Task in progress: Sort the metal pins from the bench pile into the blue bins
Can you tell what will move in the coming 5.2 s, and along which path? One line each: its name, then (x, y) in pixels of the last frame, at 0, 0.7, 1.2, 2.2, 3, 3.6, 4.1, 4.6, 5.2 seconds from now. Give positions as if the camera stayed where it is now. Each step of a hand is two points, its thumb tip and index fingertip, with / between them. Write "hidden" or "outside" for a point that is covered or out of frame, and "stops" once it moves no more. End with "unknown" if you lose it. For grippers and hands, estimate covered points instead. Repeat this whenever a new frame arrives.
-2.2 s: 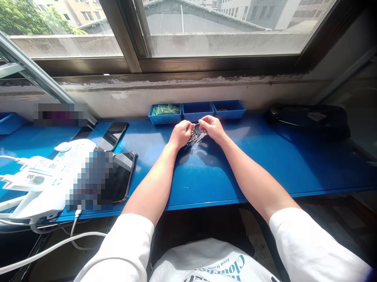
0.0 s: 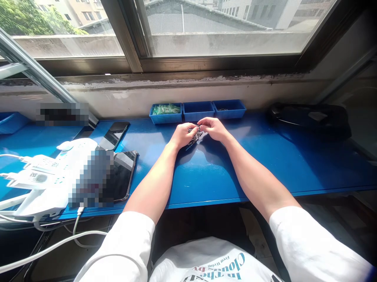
metal pin: hidden hidden hidden hidden hidden hidden (199, 126) (199, 126) (216, 104)
left hand: (198, 128)/(199, 129) (197, 129)/(199, 128) (194, 125)/(196, 123) (187, 127)/(191, 125) (199, 136)/(201, 131) (204, 153)/(203, 128) (204, 133)/(201, 127) (196, 126)/(198, 127) (191, 125)/(190, 122)
right hand: (200, 128)/(197, 126) (196, 124)/(200, 127) (201, 123)/(202, 123) (210, 126)/(208, 125) (200, 135)/(199, 136) (201, 132)/(199, 133) (200, 125)/(202, 125) (200, 120)/(202, 127) (213, 117)/(217, 107)

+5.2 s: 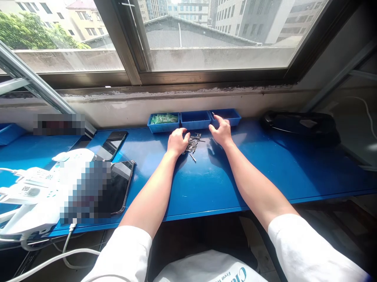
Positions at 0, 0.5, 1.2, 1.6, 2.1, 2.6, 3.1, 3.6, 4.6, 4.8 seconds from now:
metal pin: hidden hidden hidden hidden (195, 136) (193, 133) (191, 132) (212, 113) hidden hidden
left hand: (189, 133)/(188, 130) (187, 136)/(189, 133) (186, 137)/(189, 132) (187, 137)/(189, 133) (195, 139)/(195, 134) (190, 133)/(192, 133) (189, 128)/(188, 136) (184, 128)/(184, 131) (201, 150)/(198, 138) (201, 149)/(199, 139)
right hand: (210, 126)/(213, 116) (214, 129)/(218, 118) (192, 143)/(190, 141) (194, 139)/(193, 141) (199, 137)/(194, 135) (196, 137)/(193, 131) (194, 133)/(193, 133) (214, 124)/(213, 115) (197, 139)/(195, 137) (197, 140)/(195, 139)

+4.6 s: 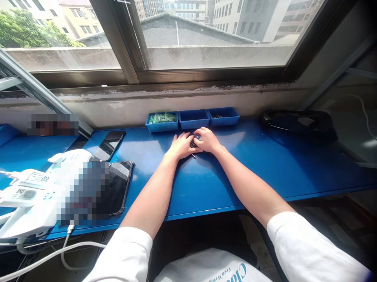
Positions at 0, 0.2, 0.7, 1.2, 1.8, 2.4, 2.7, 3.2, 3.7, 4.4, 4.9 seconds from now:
metal pin: hidden hidden hidden hidden (195, 133) (201, 120) (221, 110) hidden hidden hidden hidden
left hand: (200, 149)/(197, 137) (200, 148)/(198, 138) (200, 147)/(198, 139) (201, 148)/(196, 136) (193, 135)/(195, 135) (190, 132)/(190, 130) (188, 134)/(189, 132) (188, 136)/(190, 135) (188, 136)/(190, 136) (192, 136)/(194, 134) (196, 137)/(196, 137)
right hand: (196, 138)/(194, 136) (196, 139)/(193, 138) (195, 140)/(195, 139) (196, 139)/(195, 138) (196, 131)/(199, 138) (207, 120)/(204, 122) (216, 120)/(220, 113) (219, 120)/(220, 118) (201, 142)/(201, 141) (201, 133)/(196, 131) (194, 131)/(197, 134)

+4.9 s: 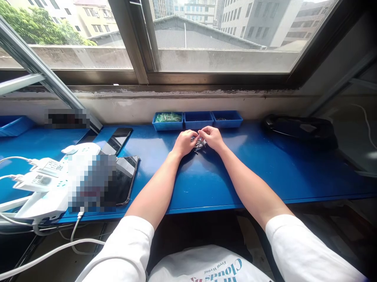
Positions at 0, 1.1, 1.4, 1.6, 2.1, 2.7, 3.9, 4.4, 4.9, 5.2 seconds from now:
metal pin: (198, 134) (219, 117) hidden hidden hidden hidden hidden hidden hidden hidden
metal pin: hidden hidden hidden hidden hidden hidden (197, 129) (204, 117) hidden hidden
left hand: (199, 137)/(199, 138) (186, 135)/(187, 133) (187, 136)/(188, 134) (187, 136)/(188, 134) (184, 136)/(189, 134) (187, 136)/(190, 135) (191, 133)/(190, 127) (187, 134)/(189, 131) (188, 135)/(190, 133) (189, 135)/(190, 134)
right hand: (198, 131)/(200, 134) (218, 127)/(220, 118) (212, 128)/(214, 118) (209, 127)/(210, 117) (202, 135)/(201, 135) (198, 135)/(199, 136) (201, 130)/(200, 128) (201, 134)/(202, 118) (207, 130)/(204, 129) (204, 144)/(206, 144)

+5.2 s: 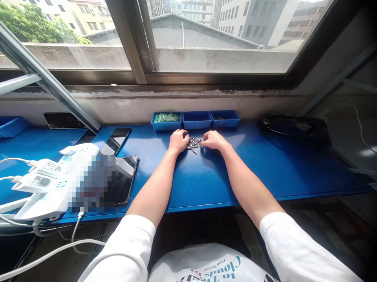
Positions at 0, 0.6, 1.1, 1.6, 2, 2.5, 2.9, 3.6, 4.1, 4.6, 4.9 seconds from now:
metal pin: hidden (196, 135) (196, 132) (194, 132) (206, 119) hidden hidden hidden hidden hidden hidden
left hand: (188, 135)/(189, 134) (194, 136)/(196, 132) (193, 135)/(195, 135) (192, 134)/(194, 136) (186, 132)/(186, 128) (187, 135)/(188, 133) (197, 145)/(193, 135) (200, 150)/(196, 137) (196, 137)/(198, 136) (194, 134)/(195, 135) (194, 134)/(193, 131)
right hand: (203, 144)/(204, 144) (199, 138)/(197, 139) (197, 131)/(198, 131) (198, 132)/(196, 133) (207, 128)/(208, 120) (210, 132)/(214, 118) (211, 130)/(214, 121) (197, 145)/(197, 146) (199, 136)/(198, 139) (198, 133)/(198, 135) (203, 129)/(202, 128)

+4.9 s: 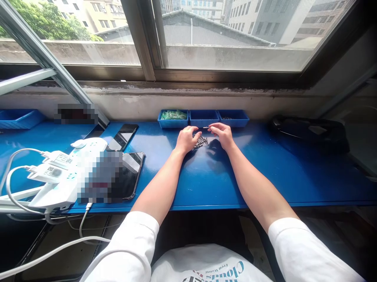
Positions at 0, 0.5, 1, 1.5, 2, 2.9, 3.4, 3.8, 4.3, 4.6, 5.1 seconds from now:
metal pin: (204, 128) (233, 115) (230, 113) hidden hidden hidden hidden hidden hidden hidden hidden
metal pin: hidden hidden hidden hidden hidden (203, 133) (201, 132) (207, 122) (224, 113) hidden hidden
left hand: (200, 132)/(199, 129) (192, 132)/(192, 130) (193, 134)/(192, 132) (204, 147)/(199, 133) (207, 146)/(201, 134) (201, 133)/(202, 134) (198, 132)/(200, 135) (198, 130)/(196, 126) (197, 135)/(196, 131) stops
right hand: (210, 127)/(209, 126) (234, 123)/(235, 116) (222, 130)/(228, 116) (212, 133)/(210, 128) (204, 138)/(202, 139) (205, 130)/(205, 134) (205, 127)/(203, 132) (209, 126)/(208, 125) (215, 129)/(220, 116) (217, 130)/(222, 116) (206, 136)/(205, 133)

